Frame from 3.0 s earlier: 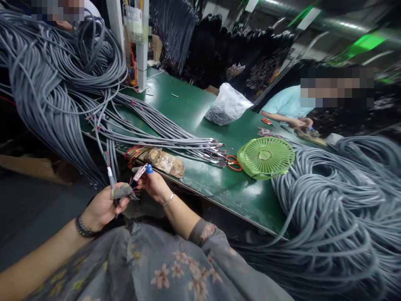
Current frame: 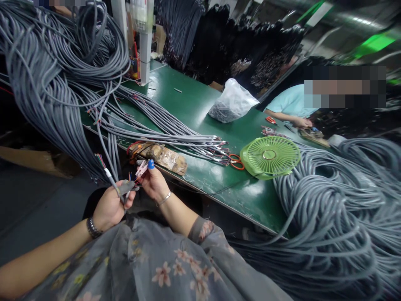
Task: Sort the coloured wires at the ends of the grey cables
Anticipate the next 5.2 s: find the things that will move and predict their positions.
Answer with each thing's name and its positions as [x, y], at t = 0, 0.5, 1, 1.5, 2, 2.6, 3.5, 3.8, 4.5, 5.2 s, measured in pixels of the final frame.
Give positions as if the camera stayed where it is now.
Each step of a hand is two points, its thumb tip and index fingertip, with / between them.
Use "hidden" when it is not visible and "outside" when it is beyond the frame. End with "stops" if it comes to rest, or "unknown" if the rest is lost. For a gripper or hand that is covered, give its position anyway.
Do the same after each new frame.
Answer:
grey cable with coloured wire ends: [113, 181] [109, 184] [111, 182] [105, 184] [108, 182] [109, 184] [114, 189] [117, 190] [110, 191] [107, 189]
left hand: [136, 182]/[131, 187] [135, 185]/[129, 187] [135, 184]/[131, 186] [132, 185]/[126, 187] [133, 180]/[128, 183] [135, 184]/[129, 187] [137, 193]/[131, 196] [141, 195]/[132, 196] [136, 193]/[128, 195] [133, 192]/[126, 193]
right hand: [146, 154]/[140, 163] [145, 158]/[140, 166] [146, 155]/[140, 164] [146, 156]/[141, 166] [149, 159]/[145, 171] [150, 155]/[139, 168] [144, 176]/[142, 185] [132, 187]/[140, 190] [126, 187]/[135, 188] [138, 175]/[139, 182]

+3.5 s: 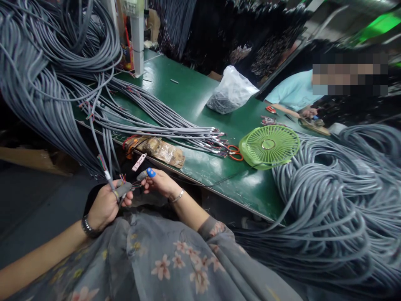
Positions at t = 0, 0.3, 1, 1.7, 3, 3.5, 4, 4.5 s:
grey cable with coloured wire ends: [112, 184] [115, 185] [108, 186] [105, 185] [112, 176] [111, 179] [117, 180] [108, 181]
right hand: [141, 170]/[141, 179] [129, 182]/[138, 184] [123, 182]/[134, 183] [135, 170]/[137, 176] [145, 149]/[136, 162] [142, 152]/[138, 164] [142, 151]/[138, 160] [140, 155]/[138, 165]

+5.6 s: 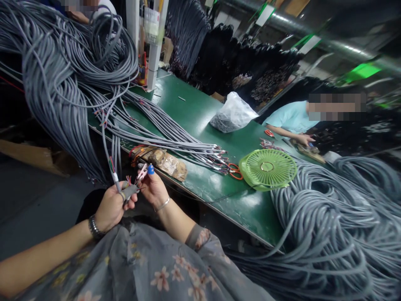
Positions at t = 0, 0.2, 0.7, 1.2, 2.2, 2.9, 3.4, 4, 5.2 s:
grey cable with coloured wire ends: [118, 186] [117, 186] [117, 186] [115, 187] [117, 186] [117, 194] [119, 194] [114, 182] [115, 192]
left hand: [140, 188]/[133, 192] [139, 189]/[132, 193] [139, 187]/[133, 192] [138, 190]/[132, 192] [136, 189]/[130, 190] [137, 197]/[130, 200] [141, 198]/[132, 204] [137, 186]/[130, 190] [138, 193]/[129, 200]
right hand: [143, 160]/[141, 168] [144, 160]/[141, 168] [144, 160]/[140, 169] [147, 160]/[141, 171] [144, 163]/[142, 169] [131, 189]/[137, 188] [133, 188]/[141, 190] [143, 162]/[138, 174] [137, 195]/[139, 192]

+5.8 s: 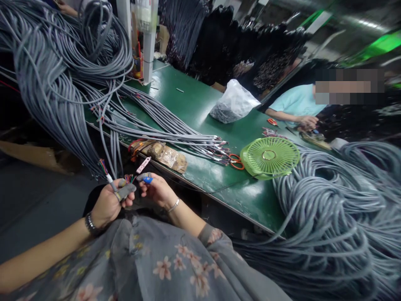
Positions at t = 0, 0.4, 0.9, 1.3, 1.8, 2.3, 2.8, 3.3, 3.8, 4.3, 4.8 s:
grey cable with coloured wire ends: [113, 186] [115, 188] [114, 188] [112, 187] [109, 184] [117, 178] [120, 180] [112, 185] [118, 189] stops
left hand: [140, 186]/[130, 191] [139, 187]/[130, 193] [138, 187]/[129, 192] [135, 187]/[128, 190] [131, 184]/[125, 186] [140, 179]/[132, 182] [142, 180]/[134, 184] [137, 185]/[130, 189] [140, 189]/[132, 196] stops
right hand: [140, 177]/[141, 180] [131, 180]/[139, 183] [131, 179]/[138, 183] [129, 180]/[137, 184] [129, 185]/[138, 187] [146, 151]/[142, 165] [145, 153]/[141, 163] [146, 154]/[140, 166] [127, 183]/[138, 183] [146, 171]/[150, 173] [130, 185]/[139, 185]

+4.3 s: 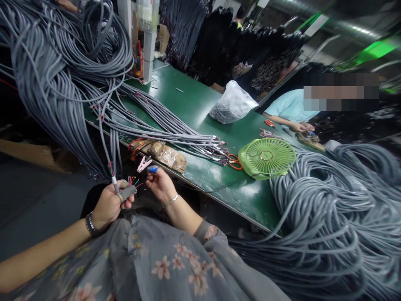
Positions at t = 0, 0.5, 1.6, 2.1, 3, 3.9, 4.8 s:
grey cable with coloured wire ends: [116, 187] [118, 188] [113, 186] [119, 188] [117, 176] [112, 176] [111, 179]
left hand: [139, 187]/[130, 194] [141, 188]/[131, 195] [137, 188]/[128, 192] [140, 192]/[132, 197] [141, 177]/[131, 180] [137, 181]/[130, 184] [134, 182]/[126, 184]
right hand: [145, 170]/[150, 173] [130, 184]/[139, 184] [139, 174]/[139, 179] [129, 183]/[137, 184] [146, 150]/[138, 163] stops

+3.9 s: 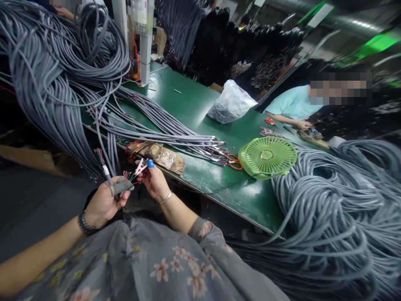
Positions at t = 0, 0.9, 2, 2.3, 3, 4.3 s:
grey cable with coloured wire ends: [110, 180] [109, 183] [119, 183] [113, 186] [118, 182] [116, 191]
left hand: [135, 184]/[128, 187] [132, 186]/[124, 188] [131, 182]/[129, 185] [127, 184]/[124, 186] [128, 178]/[127, 181] [134, 192]/[137, 198]
right hand: [145, 155]/[138, 166] [144, 154]/[137, 165] [147, 153]/[137, 164] [149, 154]/[137, 167] [140, 158]/[138, 165] [147, 194]/[146, 193]

